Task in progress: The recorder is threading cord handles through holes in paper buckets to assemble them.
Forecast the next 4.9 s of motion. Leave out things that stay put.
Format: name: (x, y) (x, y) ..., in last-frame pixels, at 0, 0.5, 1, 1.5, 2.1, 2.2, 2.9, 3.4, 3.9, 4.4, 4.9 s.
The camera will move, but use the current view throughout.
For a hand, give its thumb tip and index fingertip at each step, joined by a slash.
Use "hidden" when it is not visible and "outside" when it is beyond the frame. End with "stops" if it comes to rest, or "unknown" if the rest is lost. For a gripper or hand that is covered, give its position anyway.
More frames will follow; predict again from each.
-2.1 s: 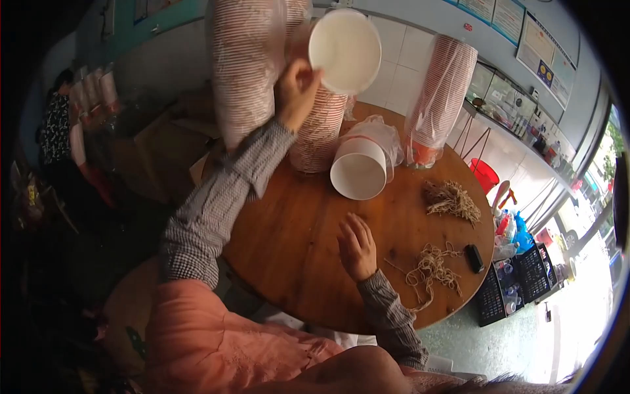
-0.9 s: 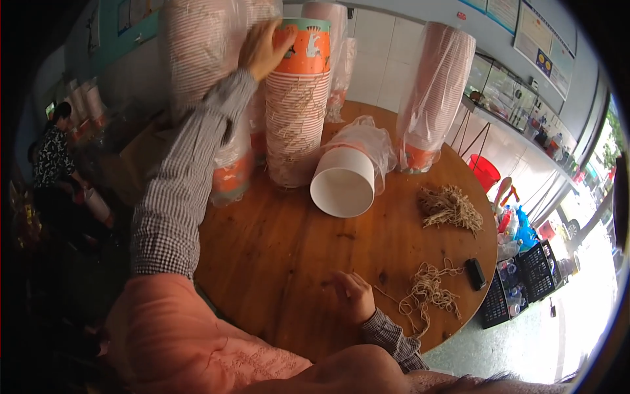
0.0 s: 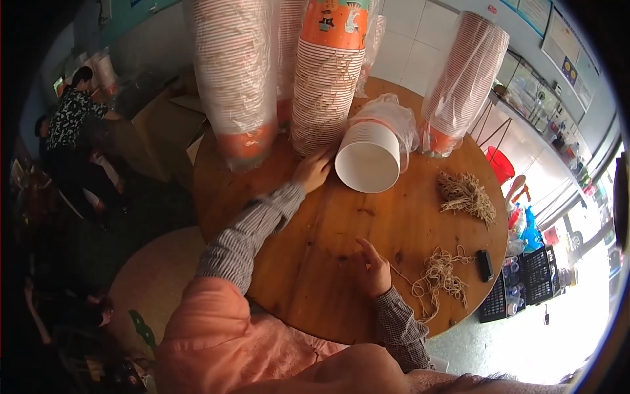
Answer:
left hand: (326, 163)/(334, 150) (337, 105)/(346, 88) (354, 85)/(370, 68) (286, 197)/(287, 189) (340, 209)/(347, 201) (335, 210)/(346, 202) (337, 209)/(342, 205) (335, 204)/(339, 200) (337, 172)/(332, 166) (337, 162)/(331, 160) (332, 180)/(332, 172)
right hand: (360, 254)/(362, 240) (363, 255)/(366, 241) (361, 255)/(364, 242) (359, 258)/(360, 245) (395, 198)/(398, 194) (395, 192)/(401, 187) (435, 163)/(440, 158) (403, 221)/(401, 221) (388, 177)/(397, 179) (388, 178)/(394, 181) (387, 200)/(402, 177)

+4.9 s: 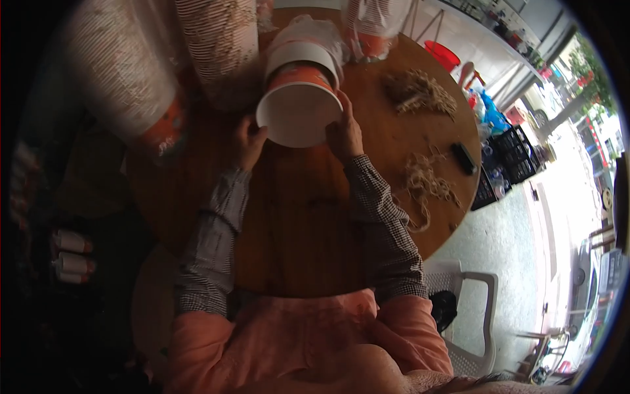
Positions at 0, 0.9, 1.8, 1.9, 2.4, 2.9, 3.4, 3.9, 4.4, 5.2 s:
orange paper bucket with white interior: (299, 105) (279, 164) (266, 166) (266, 166) (266, 166) (266, 166) (254, 167) (275, 162) (244, 221) (250, 217)
length of tan twine cord: hidden hidden (382, 182) (381, 182) (378, 182) (373, 189) (384, 193) (379, 201) (357, 217) (355, 226)
left hand: (266, 124)/(262, 115) (236, 197)/(228, 190) (316, 191)/(313, 194) (315, 192)/(312, 196) (314, 194)/(310, 191) (305, 201)/(309, 198) (303, 202)/(286, 184) (264, 200)/(253, 192) (280, 258)/(277, 227) (286, 266)/(278, 257)
right hand: (334, 121)/(342, 91) (360, 168)/(361, 166) (327, 197)/(325, 193) (326, 198)/(324, 193) (325, 197)/(326, 193) (317, 198)/(320, 195) (338, 170)/(335, 173) (330, 184)/(326, 184) (309, 223)/(306, 217) (308, 245)/(307, 242)

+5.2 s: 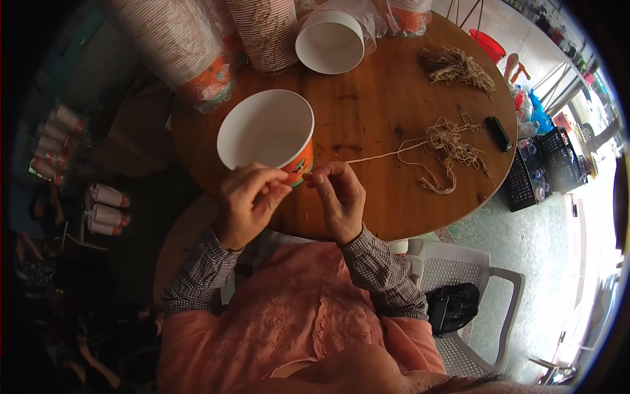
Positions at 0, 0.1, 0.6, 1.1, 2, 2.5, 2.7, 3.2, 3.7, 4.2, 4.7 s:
orange paper bucket with white interior: (268, 136) (268, 136) (268, 136) (268, 136) (268, 157) (271, 159) (271, 158) (274, 160) (279, 136) (277, 125) (294, 128)
length of tan twine cord: (366, 159) (359, 160) (344, 174) (378, 173) (368, 175) (371, 177) (372, 177) (374, 177) (392, 170) (384, 163) (384, 159)
left hand: (291, 184)/(284, 173) (299, 189)/(288, 182) (284, 208)/(281, 205) (236, 175)/(243, 156) (279, 186)/(285, 162) (288, 190)/(294, 160) (288, 191)/(295, 162) (290, 188)/(298, 164) (294, 162)/(299, 152) (300, 141)/(296, 141) (309, 132)/(307, 130)
right hand: (320, 175)/(319, 173) (311, 184)/(313, 181) (295, 210)/(300, 201) (334, 173)/(332, 174) (302, 179)/(308, 177) (309, 186)/(314, 182) (311, 186)/(315, 182) (312, 184)/(317, 180) (333, 165)/(339, 154) (318, 143)/(314, 131) (318, 133)/(315, 130)

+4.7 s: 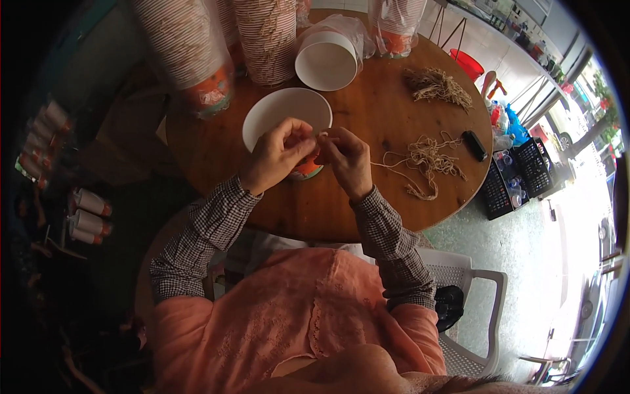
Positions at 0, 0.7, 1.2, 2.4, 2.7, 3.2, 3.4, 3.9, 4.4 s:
length of tan twine cord: (378, 164) (384, 168) (348, 157) (352, 163) (348, 161) (334, 180) (335, 180) (337, 176) (337, 144)
left hand: (314, 139)/(311, 138) (327, 129)/(328, 129) (323, 127)/(322, 128) (339, 146)/(339, 146) (332, 142)/(329, 141) (328, 135)/(335, 137) (333, 135)/(334, 139) (326, 133)/(328, 132) (326, 137)/(328, 136)
right hand: (320, 141)/(317, 138) (332, 155)/(337, 145) (358, 162)/(358, 157) (356, 142)/(362, 140) (354, 151)/(361, 148) unknown

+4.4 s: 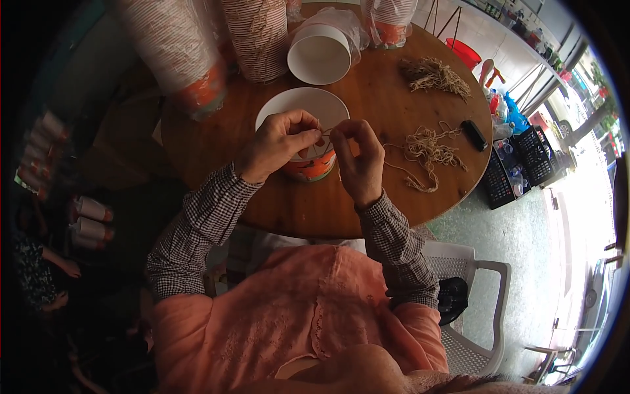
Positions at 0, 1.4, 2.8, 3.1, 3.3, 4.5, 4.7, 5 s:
length of tan twine cord: (331, 141) (329, 175) (350, 198) (341, 176) (370, 173) (275, 157) (262, 164) (259, 160)
left hand: (319, 133)/(322, 132) (316, 123)/(324, 130) (340, 161)/(335, 145) (334, 160)/(329, 155) (312, 160)/(311, 157) (321, 193)/(314, 192) (321, 211)/(309, 206) (312, 206)/(303, 202)
right hand: (337, 134)/(340, 130) (327, 140)/(332, 131) (351, 150)/(349, 150) (359, 139)/(363, 123) (414, 121)/(418, 103) (347, 172)/(342, 160) (347, 190)/(339, 181) (321, 210)/(319, 206)

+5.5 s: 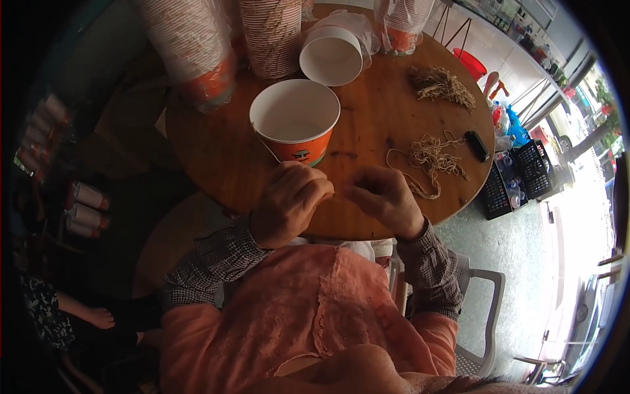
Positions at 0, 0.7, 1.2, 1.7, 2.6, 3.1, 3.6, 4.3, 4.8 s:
orange paper bucket with white interior: (295, 121) (287, 149) (275, 144) (275, 144) (274, 145) (265, 147) stops
length of tan twine cord: (272, 153) (300, 101) (318, 139) (317, 146) (312, 120) (311, 150) (306, 171) (306, 165) (304, 165)
left hand: (326, 200)/(331, 191) (268, 181)/(284, 171) (319, 202)/(304, 192) (310, 196)/(309, 194) (285, 179)/(291, 154) (281, 177)/(283, 154) (280, 169)/(279, 155) (282, 168)/(284, 151) (280, 172)/(283, 148)
right hand: (352, 182)/(351, 184) (413, 71)/(408, 75) (341, 191)/(342, 191) (324, 202)/(326, 196) (348, 153)/(348, 152) (318, 179)/(317, 176) (294, 208)/(293, 198) (302, 198)/(304, 190) (299, 189)/(301, 183)

